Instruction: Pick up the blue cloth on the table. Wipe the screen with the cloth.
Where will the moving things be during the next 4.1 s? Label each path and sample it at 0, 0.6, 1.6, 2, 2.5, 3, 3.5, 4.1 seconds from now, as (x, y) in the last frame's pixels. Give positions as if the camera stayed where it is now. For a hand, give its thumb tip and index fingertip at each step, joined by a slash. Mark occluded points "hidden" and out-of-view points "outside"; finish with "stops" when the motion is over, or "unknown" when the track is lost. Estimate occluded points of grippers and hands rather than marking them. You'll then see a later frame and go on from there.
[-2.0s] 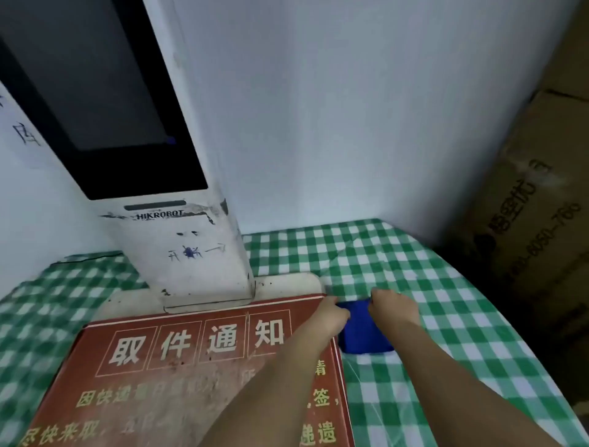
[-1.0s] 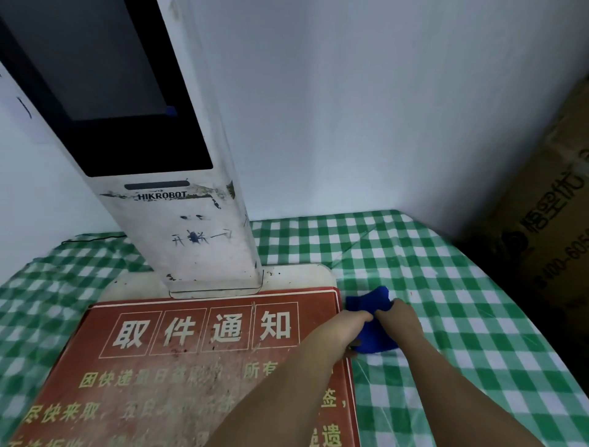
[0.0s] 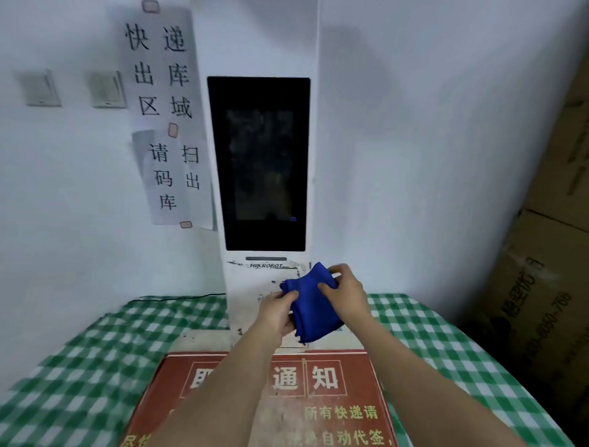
blue cloth: (314, 302) (203, 268) (216, 151) (224, 144) (227, 83) (208, 86) (207, 75) (200, 80)
left hand: (298, 295)/(300, 294) (194, 253)/(204, 253) (200, 121)/(220, 138) (193, 116)/(218, 128) (187, 107)/(191, 100) (220, 141)/(205, 111) (216, 143)/(207, 113) (217, 143)/(207, 118)
right hand: (321, 283)/(328, 274) (208, 248)/(215, 242) (213, 157)/(222, 144) (212, 139)/(228, 136) (224, 87)/(228, 76) (226, 108)/(214, 95) (232, 92)/(218, 81) (228, 105)/(211, 91)

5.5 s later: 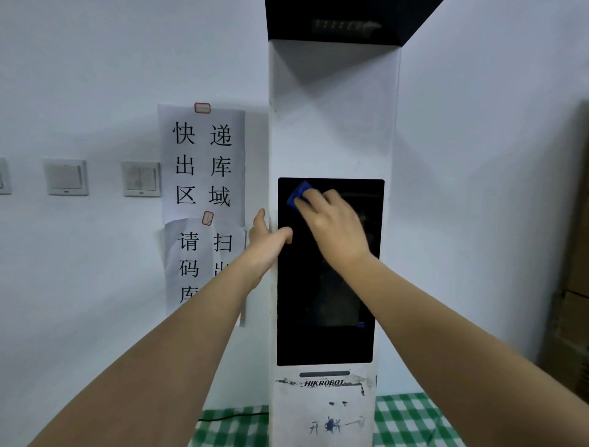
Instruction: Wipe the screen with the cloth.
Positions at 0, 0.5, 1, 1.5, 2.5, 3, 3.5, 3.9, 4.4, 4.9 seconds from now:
blue cloth: (299, 194) (301, 204) (325, 192) (340, 185) (341, 199) (370, 184) (370, 190) (373, 191) (367, 206) (365, 202)
left hand: (290, 238)/(265, 209) (299, 248)/(267, 212) (304, 254)/(268, 212) (306, 253)/(270, 211) (308, 248)/(266, 212) (315, 246)/(269, 222) (314, 249)/(269, 223) stops
right hand: (323, 222)/(306, 203) (331, 226)/(311, 209) (352, 218)/(334, 196) (357, 215)/(345, 189) (373, 225)/(354, 206) (387, 215)/(374, 191) (390, 221)/(374, 200) (389, 220)/(375, 200) (385, 235)/(370, 213) (384, 224)/(370, 209)

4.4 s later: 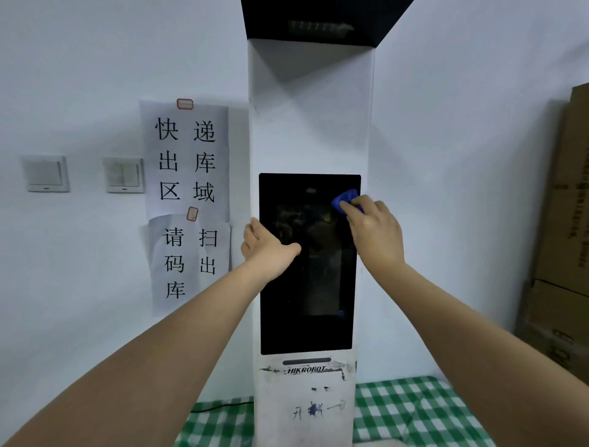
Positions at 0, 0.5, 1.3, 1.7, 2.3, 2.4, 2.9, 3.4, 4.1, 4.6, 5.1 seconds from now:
blue cloth: (345, 201) (343, 197) (309, 183) (294, 180) (260, 192) (257, 192) (268, 183) (270, 205) (279, 202) (287, 199) (285, 211)
left hand: (294, 245)/(251, 217) (296, 245)/(252, 217) (292, 249)/(252, 216) (287, 253)/(252, 216) (271, 255)/(261, 222) (272, 254)/(263, 223) (271, 255)/(265, 225) (284, 268)/(262, 241) (280, 269)/(263, 242) (283, 269)/(259, 239) (283, 268)/(253, 235)
right hand: (363, 228)/(348, 207) (362, 218)/(348, 203) (325, 203)/(314, 189) (312, 206)/(299, 189) (280, 215)/(265, 200) (284, 212)/(269, 199) (293, 208)/(279, 191) (291, 232)/(277, 213) (306, 232)/(289, 209) (311, 231)/(296, 207) (311, 243)/(292, 219)

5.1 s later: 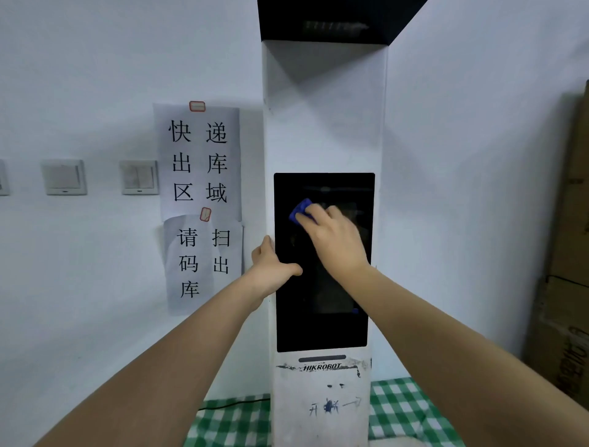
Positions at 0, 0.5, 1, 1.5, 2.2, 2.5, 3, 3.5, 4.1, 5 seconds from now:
blue cloth: (300, 210) (302, 222) (311, 222) (324, 215) (329, 224) (347, 202) (352, 210) (350, 223) (356, 229) (368, 236)
right hand: (325, 241)/(307, 217) (329, 250)/(309, 227) (340, 246)/(320, 227) (355, 239)/(334, 220) (354, 252)/(334, 229) (361, 228)/(348, 206) (369, 239)/(353, 217) (376, 252)/(356, 230) (389, 253)/(365, 230) (388, 265)/(373, 239)

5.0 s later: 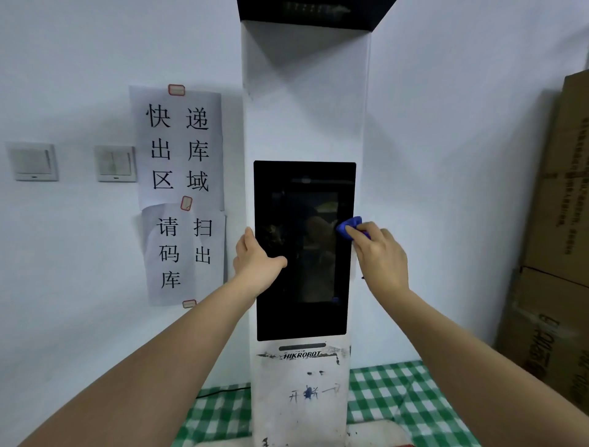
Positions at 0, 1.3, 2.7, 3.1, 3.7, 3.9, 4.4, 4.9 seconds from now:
blue cloth: (349, 227) (343, 225) (329, 208) (311, 236) (311, 221) (316, 212) (310, 212) (294, 203)
left hand: (281, 259)/(246, 226) (280, 266)/(249, 226) (280, 274)/(248, 230) (281, 275)/(248, 229) (281, 276)/(249, 230) (280, 276)/(247, 230) (278, 279)/(248, 229) (278, 279)/(246, 246)
right hand: (368, 255)/(354, 229) (355, 246)/(346, 227) (339, 224)/(332, 209) (328, 256)/(316, 237) (321, 240)/(313, 220) (322, 231)/(317, 213) (314, 232)/(310, 210) (303, 224)/(295, 204)

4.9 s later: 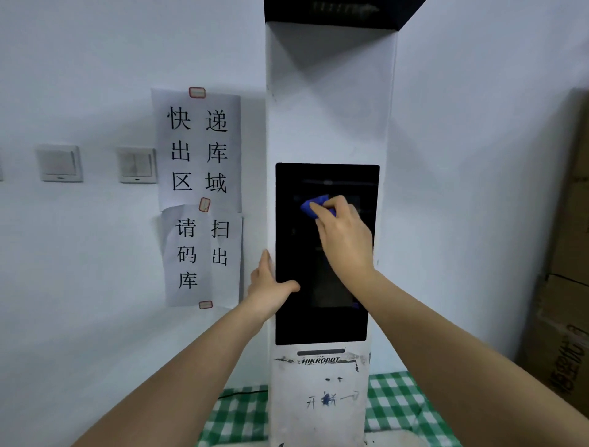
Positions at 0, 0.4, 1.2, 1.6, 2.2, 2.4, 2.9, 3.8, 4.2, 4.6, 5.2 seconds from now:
blue cloth: (315, 206) (296, 224) (279, 239) (287, 225) (282, 251) (280, 253) (283, 259) (304, 268) (315, 244) (326, 239) (339, 244)
left hand: (298, 283)/(265, 248) (296, 287)/(264, 248) (295, 290)/(266, 248) (292, 294)/(264, 255) (290, 296)/(265, 255) (290, 298)/(267, 256) (291, 300)/(264, 258) (294, 302)/(265, 257) (294, 302)/(264, 259) (296, 301)/(264, 260) (298, 298)/(266, 259)
right hand: (324, 226)/(316, 206) (310, 246)/(299, 223) (298, 269)/(282, 241) (303, 254)/(289, 226) (302, 280)/(286, 254) (301, 278)/(284, 254) (302, 286)/(287, 262) (326, 297)/(307, 271) (333, 274)/(319, 246) (336, 261)/(327, 242) (348, 268)/(339, 244)

